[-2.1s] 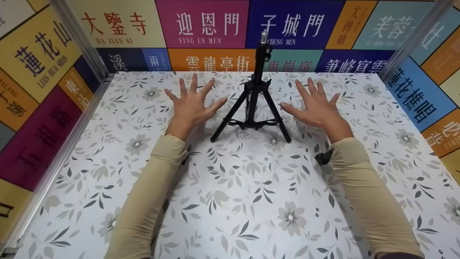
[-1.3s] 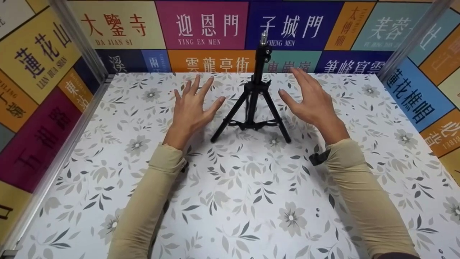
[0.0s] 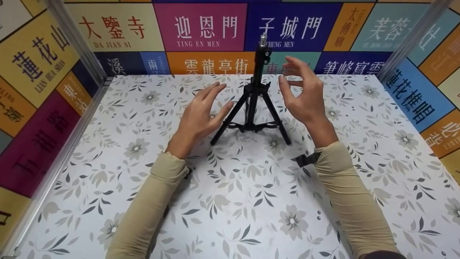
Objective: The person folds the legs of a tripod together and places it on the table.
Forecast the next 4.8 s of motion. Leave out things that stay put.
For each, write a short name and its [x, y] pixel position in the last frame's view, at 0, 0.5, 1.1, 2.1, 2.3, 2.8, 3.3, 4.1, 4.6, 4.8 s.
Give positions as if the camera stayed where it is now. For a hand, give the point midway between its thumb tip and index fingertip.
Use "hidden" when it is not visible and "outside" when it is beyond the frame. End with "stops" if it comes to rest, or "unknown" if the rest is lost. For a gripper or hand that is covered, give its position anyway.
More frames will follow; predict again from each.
left hand: [232, 92] [231, 94] [236, 102] [234, 121] [234, 121] [234, 121] [235, 120] [236, 118] stops
right hand: [287, 66] [286, 59] [277, 54] [271, 54] stops

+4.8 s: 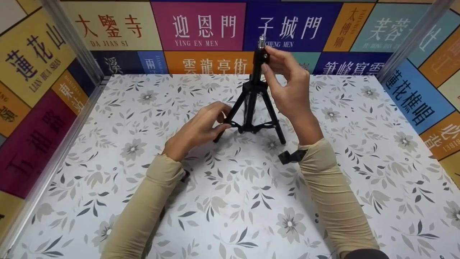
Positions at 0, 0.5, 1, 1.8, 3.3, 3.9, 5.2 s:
left hand: [235, 117] [236, 117] [236, 116] [238, 114] [241, 110] [242, 110] [245, 108]

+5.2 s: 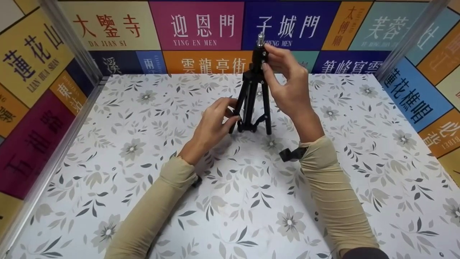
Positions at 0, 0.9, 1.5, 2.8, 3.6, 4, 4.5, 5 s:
right hand: [268, 53] [268, 54] [269, 54] [268, 54] [269, 54] [269, 57] [277, 76] [268, 95]

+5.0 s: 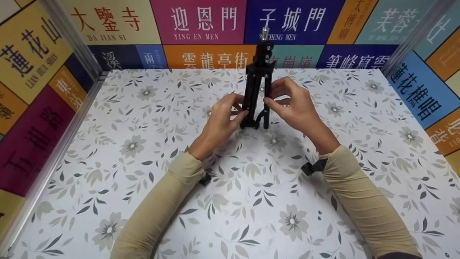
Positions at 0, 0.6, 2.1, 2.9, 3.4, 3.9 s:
right hand: [272, 91] [270, 90] [268, 91] [261, 100] [264, 97] [272, 90]

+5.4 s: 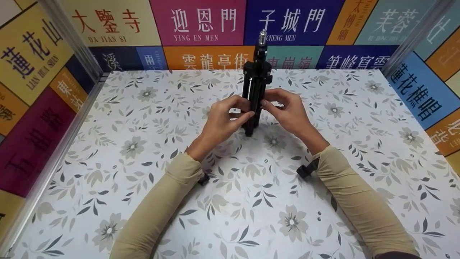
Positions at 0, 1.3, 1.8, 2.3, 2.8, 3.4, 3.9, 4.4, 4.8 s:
black mini tripod: [255, 87] [255, 87] [255, 87] [255, 88] [255, 87] [250, 86] [245, 89] [244, 96] [243, 102]
left hand: [256, 106] [256, 107] [256, 98] [255, 63] [266, 45] [246, 46] [220, 56] [214, 68] [212, 84]
right hand: [266, 95] [263, 103] [261, 113] [259, 118] [258, 116] [265, 112] [277, 107] [281, 107] [282, 107]

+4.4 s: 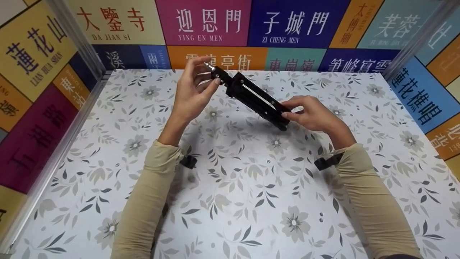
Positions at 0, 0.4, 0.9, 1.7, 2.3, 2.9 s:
black mini tripod: [249, 96] [247, 103] [249, 111] [250, 116] stops
left hand: [220, 68] [217, 84] [218, 103] [216, 113] stops

